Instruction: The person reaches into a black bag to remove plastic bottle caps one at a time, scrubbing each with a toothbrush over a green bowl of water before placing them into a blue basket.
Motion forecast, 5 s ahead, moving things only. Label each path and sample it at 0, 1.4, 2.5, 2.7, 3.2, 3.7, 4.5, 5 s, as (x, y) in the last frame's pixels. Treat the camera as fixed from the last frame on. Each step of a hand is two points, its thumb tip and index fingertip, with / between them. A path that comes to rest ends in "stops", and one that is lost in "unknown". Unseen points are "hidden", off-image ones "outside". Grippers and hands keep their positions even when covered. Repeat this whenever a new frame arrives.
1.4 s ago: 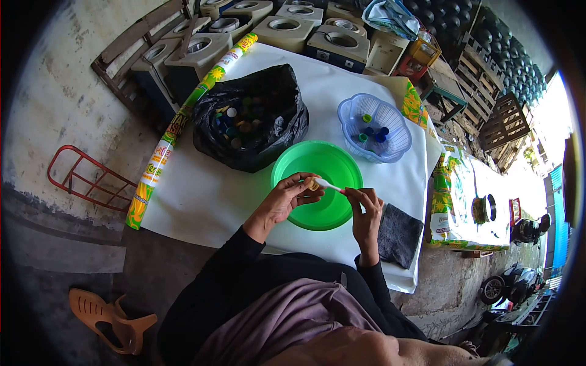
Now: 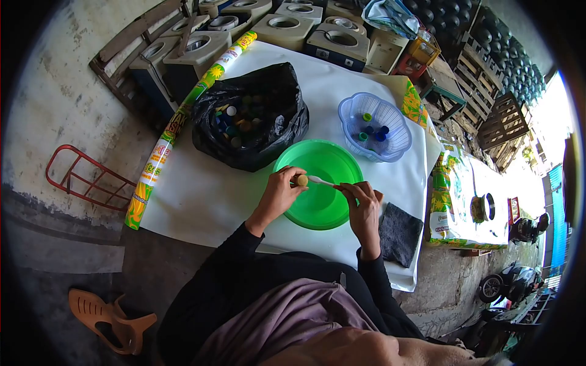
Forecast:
white and red toothbrush: (333, 185) (338, 185) (342, 189) (339, 196) (353, 200) (360, 206) (335, 179) (345, 181)
gold bottle cap: (302, 180) (305, 182) (309, 178) (306, 176) (331, 160) (354, 136) stops
yellow bottle cap: hidden hidden hidden hidden hidden hidden (277, 146) (311, 181)
left hand: (305, 186)/(304, 173) (307, 187)/(306, 176) (310, 175)/(310, 172) (310, 178)/(310, 172) (334, 168)/(338, 157) (293, 104)/(291, 100) (272, 135)/(278, 143) (310, 180)/(311, 178)
right hand: (344, 191)/(340, 186) (344, 193)/(343, 187) (349, 196)/(348, 190) (349, 200)/(349, 194) (362, 208)/(362, 202) (367, 213)/(368, 207) (344, 187)/(343, 181) (351, 190)/(350, 183)

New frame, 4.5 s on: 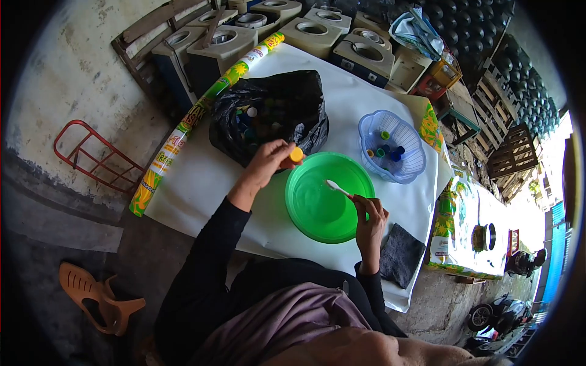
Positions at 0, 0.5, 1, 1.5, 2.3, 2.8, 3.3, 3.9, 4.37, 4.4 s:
white and red toothbrush: (349, 195) (358, 198) (347, 202) (341, 210) (336, 210) (335, 216) (341, 203) (336, 211) (337, 199) (335, 198)
yellow bottle cap: (296, 155) (325, 194) (325, 195) (324, 196) (322, 186) (322, 198) (319, 184) stops
left hand: (293, 143)/(297, 152) (323, 193)/(325, 191) (327, 203)/(328, 188) (325, 206)/(329, 192) (321, 182)/(332, 181) (326, 189)/(332, 193) (320, 175)/(327, 179) (323, 180)/(330, 181) (323, 194)/(324, 180) (322, 194)/(324, 179)
right hand: (356, 204)/(356, 198) (363, 208)/(363, 201) (355, 211)/(355, 204) (349, 219)/(348, 212) (344, 224)/(345, 215) (337, 230)/(338, 222) (349, 214)/(345, 205) (345, 222)/(343, 214) (350, 210)/(347, 202) (347, 210)/(344, 202)

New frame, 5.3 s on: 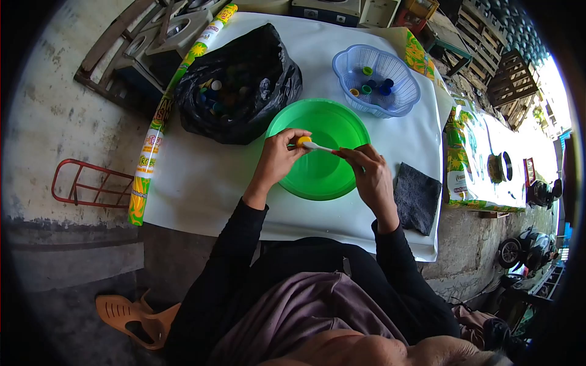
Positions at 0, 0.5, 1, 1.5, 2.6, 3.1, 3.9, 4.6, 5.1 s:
white and red toothbrush: (332, 151) (335, 149) (357, 149) (362, 163) (351, 161) (353, 163) (341, 146) (332, 152) (331, 158)
yellow bottle cap: (304, 142) (302, 146) (299, 150) hidden (375, 97) stops
left hand: (309, 148)/(308, 134) (310, 150)/(308, 136) (310, 149)/(308, 142) (374, 82)/(374, 77) (300, 98)/(294, 93) (242, 79)/(241, 73) (307, 137)/(301, 142) (291, 127)/(306, 130) (298, 131)/(313, 138)
right hand: (350, 157)/(345, 148) (351, 157)/(344, 147) (369, 159)/(367, 148) (374, 174)/(372, 164) (364, 171)/(362, 160) (365, 173)/(363, 163) (358, 152)/(356, 147) (345, 166)/(346, 155) (345, 170)/(343, 163)

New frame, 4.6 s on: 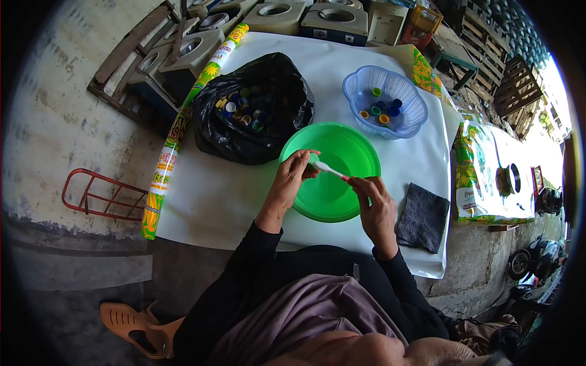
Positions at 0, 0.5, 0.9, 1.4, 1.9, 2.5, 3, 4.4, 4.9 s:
white and red toothbrush: (342, 177) (342, 182) (344, 184) (348, 182) (347, 178) (354, 164) (352, 172) stops
green bottle cap: (313, 161) (316, 167) (317, 167) (320, 169) (323, 173) (322, 170) stops
left hand: (304, 151)/(318, 154) (310, 155)/(324, 162) (311, 155)/(322, 163) (327, 176)/(328, 160) (329, 179)/(321, 159) (327, 176)/(317, 162) (327, 176)/(318, 157) (317, 166)/(315, 161) (320, 171)/(316, 160)
right hand: (355, 189)/(356, 179) (355, 194)/(353, 187) (358, 196)/(355, 189) (362, 193)/(361, 186) (361, 187)/(359, 180) (364, 177)/(361, 170) (361, 186)/(359, 177) (360, 176)/(358, 170) (361, 185)/(359, 178)

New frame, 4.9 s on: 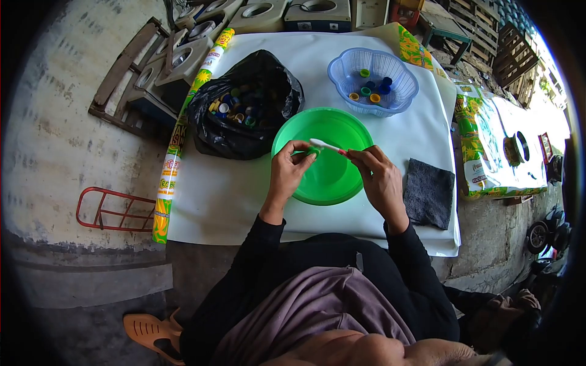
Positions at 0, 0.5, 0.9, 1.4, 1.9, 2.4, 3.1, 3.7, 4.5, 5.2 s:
white and red toothbrush: (341, 151) (343, 150) (347, 151) (342, 150) (340, 152) (335, 152) (338, 153) (362, 160) (371, 175) (363, 168)
green bottle cap: (313, 151) (314, 152) (315, 151) (311, 150) (310, 150) (314, 149) (314, 152) (316, 160) (359, 90) (359, 90)
left hand: (312, 156)/(308, 146) (314, 158)/(311, 147) (316, 157)/(309, 145) (313, 154)/(307, 142) (311, 157)/(309, 146) (312, 155)/(305, 148) (315, 158)/(312, 142) (320, 162)/(319, 149) (284, 88)/(279, 82) (247, 130)/(247, 120)
right hand: (352, 164)/(350, 156) (354, 157)/(349, 149) (358, 162)/(356, 153) (353, 156)/(346, 146) (352, 161)/(352, 155) (350, 158)/(348, 152) (355, 164)/(349, 155) (374, 173)/(372, 164) (381, 185)/(381, 177) (375, 177)/(373, 169)

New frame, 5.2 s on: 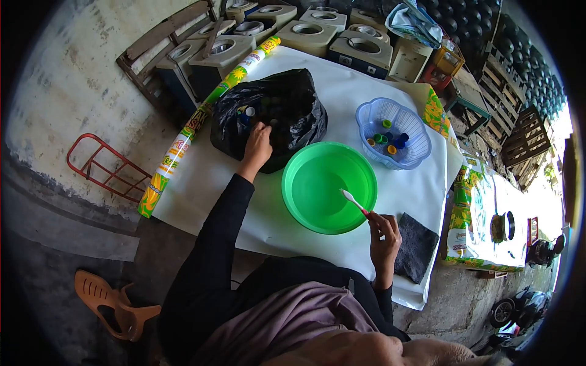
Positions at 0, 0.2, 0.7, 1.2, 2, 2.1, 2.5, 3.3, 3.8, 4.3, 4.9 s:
white and red toothbrush: (363, 210) (365, 212) (347, 194) (346, 203) (362, 200) (349, 204) (363, 197) (352, 199) (349, 199) (355, 193) (356, 190)
dark green bottle cap: hidden (270, 132) (318, 182) (323, 187) (324, 193) (324, 194) (323, 192) (328, 186) (328, 185) (318, 179) (322, 185)
left hand: (265, 141)/(268, 131) (272, 136)/(269, 131) (320, 188)/(322, 172) (323, 198)/(326, 184) (326, 200)/(326, 190) (327, 202)/(329, 189) (326, 199)/(332, 182) (322, 181)/(333, 182) (325, 176)/(331, 183) (320, 172)/(324, 173) (324, 193)/(324, 179)
right hand: (371, 221)/(372, 213) (373, 224)/(374, 216) (359, 201)/(353, 192) (357, 215)/(355, 205) (368, 211)/(367, 202) (363, 212)/(361, 203) (370, 207)/(368, 198) (362, 208)/(361, 200) (361, 208)/(359, 200) (367, 203)/(363, 194) (367, 200)/(365, 190)

